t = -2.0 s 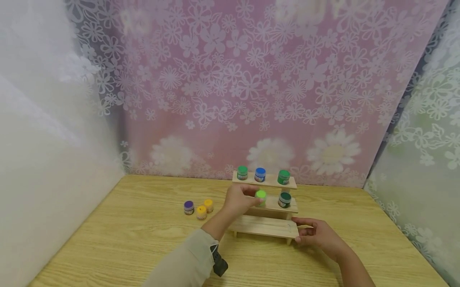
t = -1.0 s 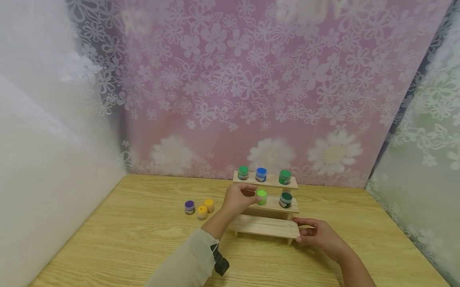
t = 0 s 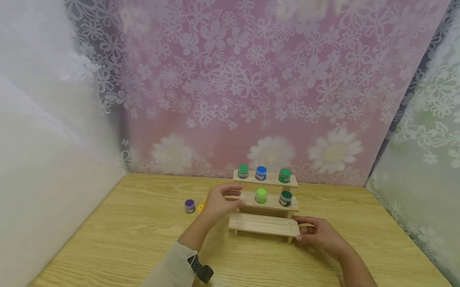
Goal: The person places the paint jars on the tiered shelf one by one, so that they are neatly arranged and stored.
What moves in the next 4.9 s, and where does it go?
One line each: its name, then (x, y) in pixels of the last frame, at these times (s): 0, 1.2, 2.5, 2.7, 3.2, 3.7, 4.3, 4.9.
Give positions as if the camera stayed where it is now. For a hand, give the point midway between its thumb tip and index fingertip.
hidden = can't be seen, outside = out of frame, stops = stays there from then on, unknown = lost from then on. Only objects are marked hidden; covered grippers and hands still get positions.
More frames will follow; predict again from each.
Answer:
left hand: (249, 193) (222, 196) (198, 197) (197, 198) (196, 200) (197, 204) (195, 201) (198, 199)

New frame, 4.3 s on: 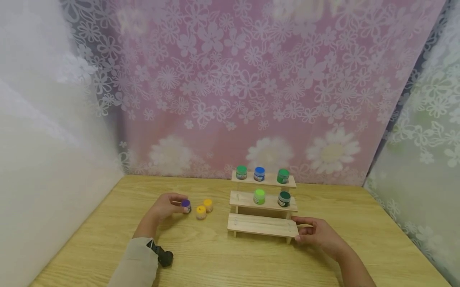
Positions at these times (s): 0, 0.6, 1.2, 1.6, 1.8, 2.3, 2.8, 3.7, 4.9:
purple paint jar: (186, 206) (188, 204) (193, 201) (200, 200) (204, 198) (213, 196) (222, 196) (239, 195) (239, 195)
left hand: (194, 203) (196, 201) (201, 198) (208, 196) (212, 195) (222, 193) (230, 193) (246, 191) (225, 195)

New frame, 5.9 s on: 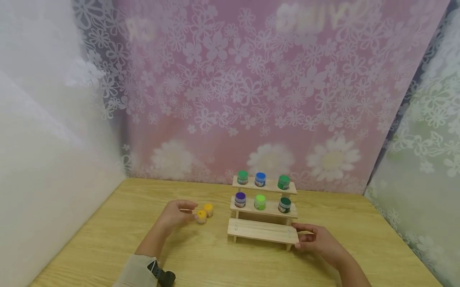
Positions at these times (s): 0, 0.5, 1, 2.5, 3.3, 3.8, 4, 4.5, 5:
yellow paint jar with a marked lid: (201, 217) (201, 217) (202, 217) (208, 218) (220, 217) (232, 219) (236, 220) (250, 222) (265, 227)
left hand: (203, 210) (207, 214) (208, 215) (215, 215) (226, 214) (238, 216) (242, 218) (256, 219) (271, 224)

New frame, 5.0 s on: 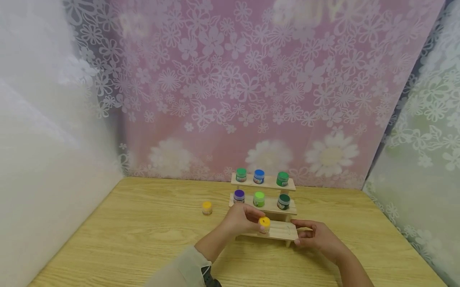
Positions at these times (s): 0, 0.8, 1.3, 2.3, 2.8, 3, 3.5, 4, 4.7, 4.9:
left hand: (270, 222) (277, 223) (274, 220) (244, 215) (226, 204) (221, 204) (213, 203) (212, 202) (214, 206) (215, 207)

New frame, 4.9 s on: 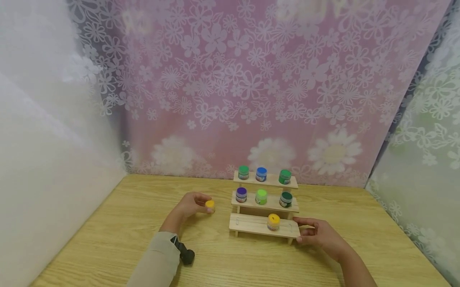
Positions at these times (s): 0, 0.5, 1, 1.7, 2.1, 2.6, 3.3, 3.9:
yellow paint jar with a plain lid: (210, 206) (210, 207) (211, 208) (224, 212) (234, 215) (248, 219) (253, 222) (254, 221)
left hand: (217, 204) (218, 205) (219, 206) (231, 210) (241, 213) (255, 217) (260, 220) (258, 221)

